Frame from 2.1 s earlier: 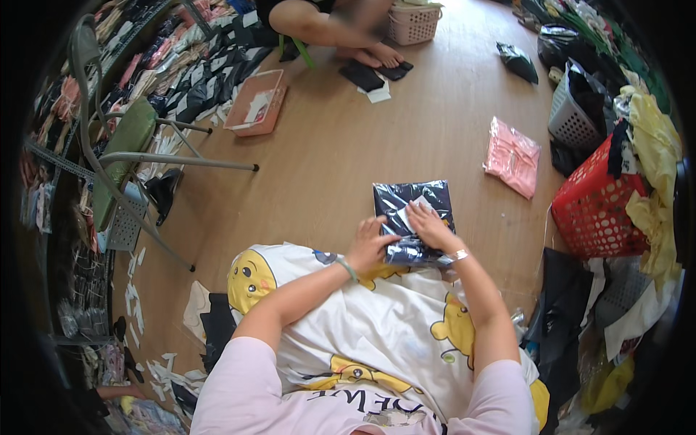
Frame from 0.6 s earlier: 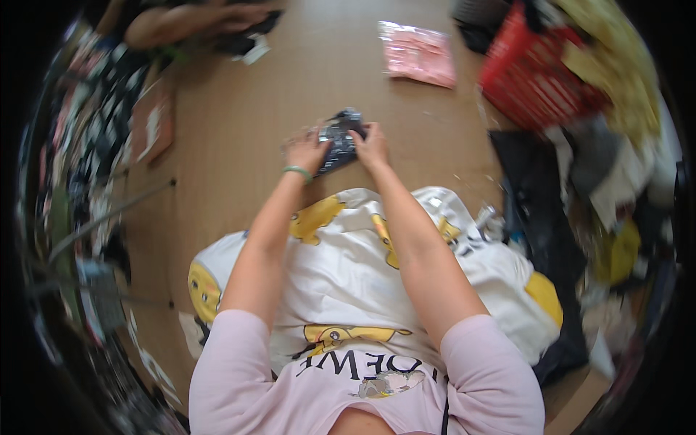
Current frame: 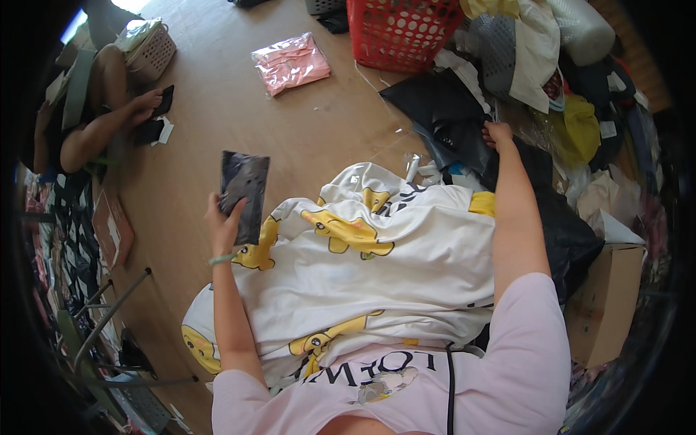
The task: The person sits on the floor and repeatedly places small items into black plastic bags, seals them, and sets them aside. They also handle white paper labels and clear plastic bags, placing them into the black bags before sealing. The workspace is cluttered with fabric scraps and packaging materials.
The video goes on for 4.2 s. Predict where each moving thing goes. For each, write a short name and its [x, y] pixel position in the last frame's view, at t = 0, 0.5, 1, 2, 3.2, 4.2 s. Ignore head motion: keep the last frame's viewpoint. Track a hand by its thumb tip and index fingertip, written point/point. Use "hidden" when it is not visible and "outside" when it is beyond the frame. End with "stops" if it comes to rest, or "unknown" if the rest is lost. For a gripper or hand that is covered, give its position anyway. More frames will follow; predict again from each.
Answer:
dark garment in clear plastic wrap: [244, 196] [232, 228] [233, 229] [215, 231] [297, 218] [377, 126]
black plastic mailer bag: [462, 139] [443, 126] [483, 81] [284, 176] [251, 195] [297, 180]
left hand: [243, 200]/[228, 200] [224, 230]/[217, 231] [225, 229]/[219, 229] [193, 241]/[208, 230] [286, 196]/[285, 183] [347, 190]/[338, 183]
right hand: [479, 121]/[480, 128] [443, 102]/[447, 107] [486, 62]/[490, 66] [268, 207]/[270, 202] [276, 209]/[250, 175] [380, 117]/[384, 119]

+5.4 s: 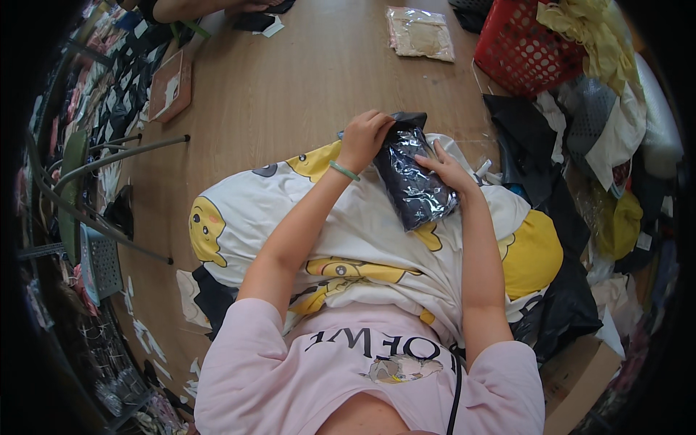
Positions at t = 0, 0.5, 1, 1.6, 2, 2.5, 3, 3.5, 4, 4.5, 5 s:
dark garment in clear plastic wrap: [415, 177] [410, 173] [412, 172] [403, 170] [406, 167] [402, 167] [380, 116] [349, 49] [344, 4] hidden hidden
black plastic mailer bag: [402, 121] [390, 120] [390, 120] [388, 119] [391, 120] [390, 124] [382, 95] [374, 77] [348, 64] [364, 64] [379, 78]
left hand: [391, 124]/[391, 123] [360, 130]/[362, 125] [370, 141]/[374, 136] [362, 149]/[357, 141] [368, 151]/[363, 135] [365, 154]/[365, 146] [349, 99]/[345, 100] [317, 46]/[314, 46] [298, 24]/[290, 34] [304, 40]/[302, 46] [314, 78]/[316, 84]
right hand: [417, 158]/[434, 144] [416, 154]/[420, 140] [417, 153]/[420, 141] [410, 149]/[421, 131] [416, 147]/[419, 138] [423, 135]/[415, 133] [406, 98]/[411, 111] [400, 56]/[412, 66] [395, 21]/[405, 34] [394, 10]/[412, 23] [397, 37]/[413, 49]

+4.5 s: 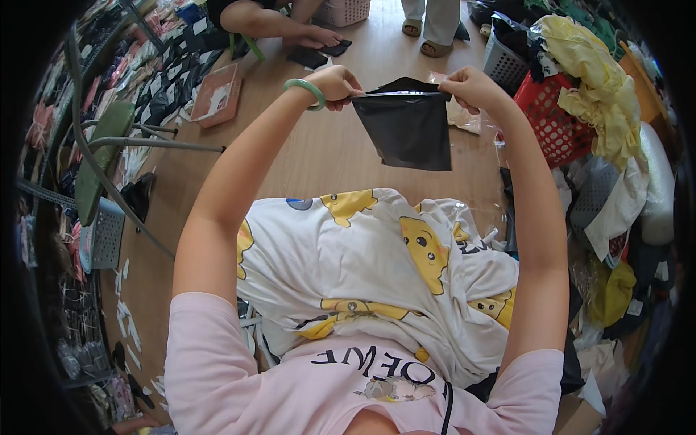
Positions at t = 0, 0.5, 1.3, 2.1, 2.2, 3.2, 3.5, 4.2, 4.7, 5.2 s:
black plastic mailer bag: [408, 128] [418, 143] [375, 131] [373, 144] [373, 146] [376, 139] stops
left hand: [361, 94]/[357, 98] [361, 130]/[361, 136] [346, 154]/[345, 152] [376, 161]/[380, 145] [376, 161]/[381, 145] [351, 172]/[350, 179] [355, 175]/[354, 179] [353, 176]/[353, 179] [345, 157]/[350, 142] [348, 172]/[373, 159]
right hand: [441, 85]/[454, 99] [440, 110]/[450, 122] [405, 147]/[410, 151] [491, 208]/[489, 209] [493, 213]/[491, 213] [358, 180]/[360, 174] [359, 180]/[361, 175] [474, 199]/[476, 196] [460, 169]/[449, 150] [410, 168]/[389, 158]

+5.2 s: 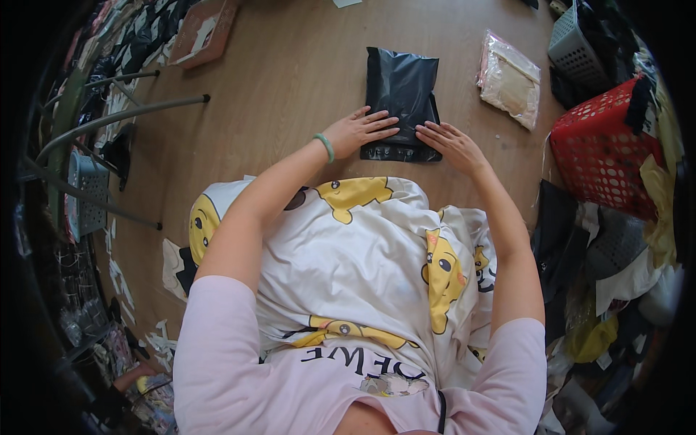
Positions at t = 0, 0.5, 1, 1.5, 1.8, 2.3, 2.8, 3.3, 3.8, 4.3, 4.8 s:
left hand: [362, 138]/[397, 129] [353, 155]/[373, 140] [368, 148]/[366, 143] [381, 128]/[379, 125] [380, 124]/[367, 123] [364, 116]/[359, 118] [287, 180]/[280, 174] [266, 195]/[263, 186] [272, 164]/[264, 162] [237, 165]/[232, 163] [129, 139]/[135, 123]
right hand: [440, 148]/[418, 130] [445, 156]/[421, 138] [441, 158]/[422, 137] [433, 139]/[436, 136] [436, 134]/[442, 145] [406, 128]/[418, 106] [390, 163]/[393, 144] [375, 215]/[372, 208] [400, 222]/[396, 217] [409, 218]/[412, 204] [420, 219]/[415, 197]

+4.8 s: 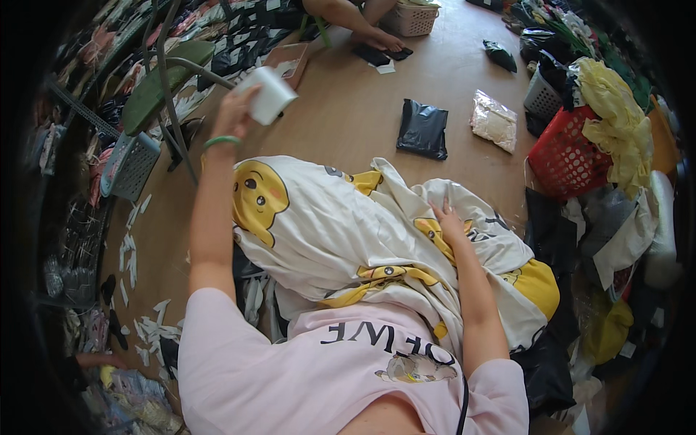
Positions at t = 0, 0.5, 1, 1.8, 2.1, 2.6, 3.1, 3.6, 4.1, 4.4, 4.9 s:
white adhesive label: [266, 95] [429, 190] [421, 198] [418, 195] [414, 200] [412, 205] [412, 206] [411, 208] [413, 200] [413, 198] [418, 189]
left hand: [261, 86]/[262, 83] [420, 180]/[420, 171] [408, 174]/[408, 171] [418, 161]/[420, 170] [414, 166]/[420, 170] [417, 171]/[422, 174] [422, 181]/[424, 185] [426, 188]/[425, 189] [426, 173]/[416, 181] stops
right hand: [435, 220]/[431, 203] [459, 176]/[448, 171] [438, 189]/[439, 180] [428, 175]/[425, 164] [427, 182]/[423, 160] [425, 186]/[423, 165] [437, 176]/[431, 180] [434, 177]/[420, 185] [432, 178]/[417, 183] [435, 179]/[419, 176] [451, 180]/[425, 173]

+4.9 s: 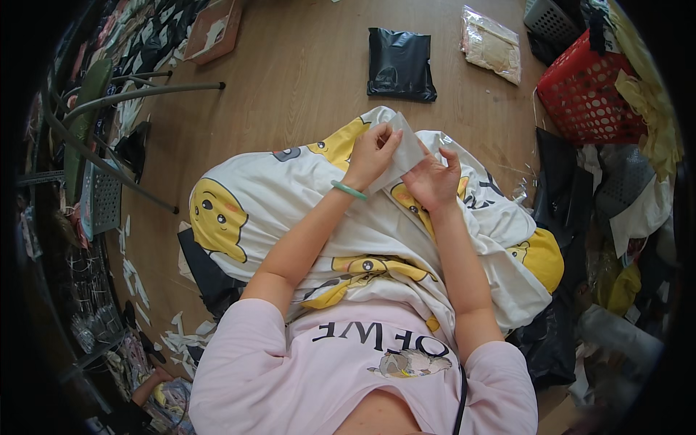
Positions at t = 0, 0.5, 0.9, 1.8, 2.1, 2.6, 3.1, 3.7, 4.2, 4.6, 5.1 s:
black plastic mailer bag: [400, 65] [400, 65] [400, 65] [400, 65] [400, 65] [400, 65] [400, 65] [400, 65] [397, 66] [397, 64] [425, 114]
white adhesive label: [400, 156] [405, 165] [413, 138] [431, 127] [436, 128] [446, 131] [454, 134] [454, 141] [460, 146] [467, 141] [483, 126]
white label backing paper: hidden hidden [371, 125] [174, 147] [146, 227] [143, 246] hidden hidden hidden hidden hidden
left hand: [401, 135]/[393, 146] [405, 143]/[401, 151] [347, 109]/[353, 116] [168, 181]/[172, 172] [153, 237]/[155, 229] [229, 157]/[295, 125] [294, 373]/outside [410, 307]/[510, 324] [377, 81]/[374, 88] [376, 64]/[370, 66] [421, 100]/[407, 98]
right hand: [442, 139]/[407, 133] [417, 134]/[399, 145] [441, 129]/[417, 117] [468, 138]/[451, 130] [473, 139]/[456, 131] [481, 141]/[466, 132] [484, 143]/[468, 132] [482, 145]/[466, 135] [483, 150]/[468, 139] [496, 152]/[482, 142] [481, 126]/[469, 126]

